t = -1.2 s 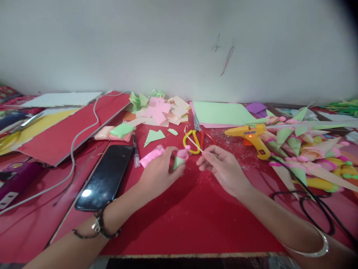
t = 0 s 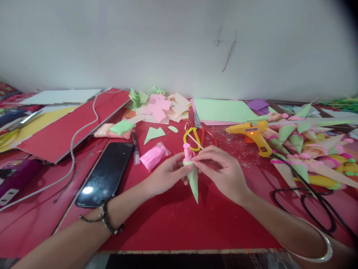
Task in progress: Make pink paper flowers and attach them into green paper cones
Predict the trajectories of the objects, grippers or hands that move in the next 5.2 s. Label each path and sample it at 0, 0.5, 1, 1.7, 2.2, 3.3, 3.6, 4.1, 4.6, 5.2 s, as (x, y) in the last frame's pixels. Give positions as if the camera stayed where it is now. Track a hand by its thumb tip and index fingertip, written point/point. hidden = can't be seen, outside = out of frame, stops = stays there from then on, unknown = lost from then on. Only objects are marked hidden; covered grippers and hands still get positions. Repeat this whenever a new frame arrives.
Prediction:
plastic bag of pink clay: (154, 156) (154, 156) (154, 156) (166, 149) (169, 150) (187, 170) (186, 170) (172, 150) (163, 146) (155, 154)
left hand: (195, 166)/(198, 164) (196, 168)/(197, 164) (196, 169)/(198, 164) (174, 152)/(168, 143) (168, 156)/(169, 142) (190, 174)/(189, 155) (191, 174)/(189, 157) (172, 156)/(168, 141) (173, 157)/(174, 140) (181, 162)/(183, 148)
right hand: (197, 162)/(193, 161) (196, 161)/(193, 159) (196, 162)/(195, 160) (203, 151)/(199, 153) (200, 157)/(193, 156) (193, 172)/(189, 167) (195, 169)/(193, 170) (209, 148)/(204, 152) (199, 157)/(202, 157) (201, 154)/(202, 157)

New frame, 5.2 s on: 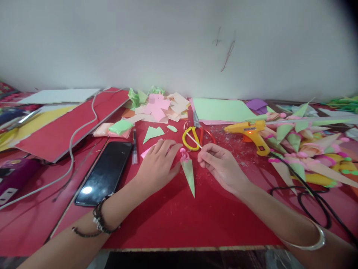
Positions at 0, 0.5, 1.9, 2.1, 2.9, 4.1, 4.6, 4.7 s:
green paper cone with pink top: (189, 172) (189, 174) (188, 174) (188, 174) (192, 182) stops
plastic bag of pink clay: (147, 152) (147, 152) (147, 152) (147, 152) (164, 150) (182, 162) (184, 165) (184, 165)
left hand: (180, 161)/(182, 147) (189, 169)/(187, 156) (187, 171)/(188, 157) (187, 171)/(188, 158) (175, 154)/(169, 140) (186, 169)/(184, 154) (191, 172)/(186, 158) (188, 169)/(185, 156)
right hand: (199, 153)/(201, 156) (199, 151)/(197, 148) (190, 160)/(187, 160) (189, 161)/(188, 160) (194, 153)/(192, 156) (189, 167)/(184, 157) (191, 166)/(190, 167) (196, 158)/(196, 160)

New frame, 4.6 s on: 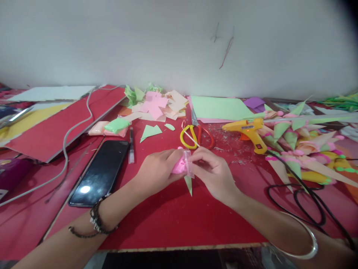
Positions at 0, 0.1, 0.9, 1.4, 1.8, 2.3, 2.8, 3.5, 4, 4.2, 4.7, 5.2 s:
green paper cone with pink top: (189, 182) (189, 182) (189, 182) (187, 171) (187, 174) (187, 174) (187, 174) (187, 173) (189, 170) stops
plastic bag of pink clay: (181, 164) (181, 164) (162, 148) (150, 152) (150, 152) (150, 152) (150, 152) (150, 152) (157, 148) (164, 148) (177, 159) (180, 168)
left hand: (188, 171)/(183, 157) (186, 168)/(182, 154) (167, 155)/(165, 138) (187, 171)/(183, 158) (186, 170)/(178, 161) (185, 169)/(180, 162) (185, 169)/(180, 163) (186, 169)/(181, 162) (162, 152)/(153, 145) (164, 154)/(158, 148) (176, 165)/(179, 148) (189, 173)/(184, 151)
right hand: (188, 165)/(187, 166) (194, 157)/(193, 159) (195, 152)/(193, 145) (196, 148)/(193, 147) (193, 153)/(190, 150) (188, 158)/(185, 157) (186, 159)/(182, 160) (186, 159)/(185, 159) (192, 150)/(190, 155) (191, 153)/(188, 154) (189, 163)/(185, 158) (186, 168)/(184, 166)

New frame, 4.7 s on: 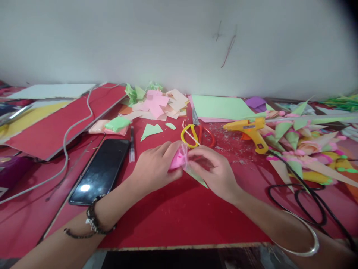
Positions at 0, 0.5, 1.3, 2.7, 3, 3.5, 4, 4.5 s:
green paper cone with pink top: (194, 175) (194, 175) (194, 175) (181, 150) (179, 150) (183, 146) (179, 135) (188, 142)
plastic bag of pink clay: (178, 158) (181, 167) (160, 142) (147, 146) stops
left hand: (177, 165)/(180, 147) (189, 172)/(185, 150) (164, 151)/(160, 135) (175, 159)/(171, 156) (176, 159)/(172, 147) (175, 157)/(170, 159) (176, 146)/(174, 162) (183, 153)/(184, 166)
right hand: (190, 163)/(186, 157) (187, 167)/(185, 165) (198, 149)/(195, 147) (201, 145)/(199, 148) (200, 147)/(200, 151) (203, 142)/(202, 148) (204, 142)/(200, 141) (205, 142)/(201, 141)

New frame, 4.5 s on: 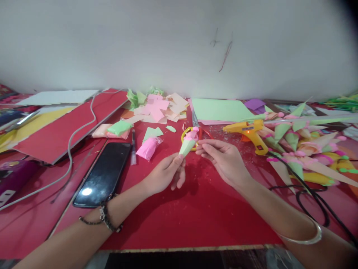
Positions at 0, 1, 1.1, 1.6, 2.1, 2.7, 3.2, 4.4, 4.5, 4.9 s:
green paper cone with pink top: (188, 144) (193, 151) (193, 151) (193, 151) (193, 152) (192, 157) (191, 162) (178, 149) stops
plastic bag of pink clay: (148, 149) (148, 149) (148, 149) (148, 149) (148, 149) (148, 149) hidden (184, 176) stops
thin wooden stick: (189, 137) (189, 137) (189, 137) (189, 137) (189, 137) (189, 137) (189, 137) (189, 137) (189, 137) (226, 176)
left hand: (184, 155)/(185, 168) (189, 161)/(184, 174) (188, 161)/(183, 174) (190, 162)/(184, 175) (191, 163)/(185, 177) (184, 157)/(183, 155) (163, 150)/(155, 135) (180, 173)/(191, 145) (180, 175)/(191, 144) (182, 178)/(191, 147)
right hand: (204, 145)/(201, 143) (202, 148)/(200, 147) (202, 148)/(199, 146) (203, 147)/(205, 144) (201, 147)/(205, 138) (197, 151)/(199, 140) (194, 153)/(198, 142) (185, 176)/(182, 174) (184, 179)/(184, 179) (187, 175)/(185, 181)

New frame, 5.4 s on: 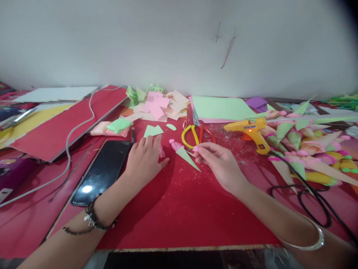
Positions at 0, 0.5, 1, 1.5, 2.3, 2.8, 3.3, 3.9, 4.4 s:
green paper cone with pink top: (184, 154) (178, 152) (172, 150) (172, 144) (169, 141) (176, 137) (181, 139) (182, 142) (181, 143)
plastic bag of pink clay: (161, 151) (147, 146) stops
thin wooden stick: (210, 166) (195, 157) (183, 149) stops
left hand: (167, 156)/(163, 135) (186, 163)/(179, 165) (174, 158)/(167, 149) (176, 162)/(173, 154) (160, 152)/(159, 144) (167, 150)/(164, 141) (172, 153)/(169, 143) (172, 156)/(170, 145) (173, 156)/(171, 147)
right hand: (199, 149)/(195, 150) (188, 164)/(189, 167) (186, 163)/(189, 166) (188, 162)/(188, 165) (191, 158)/(193, 160) (191, 160)/(185, 158) (189, 163)/(185, 160) (193, 155)/(186, 154) (198, 150)/(192, 147)

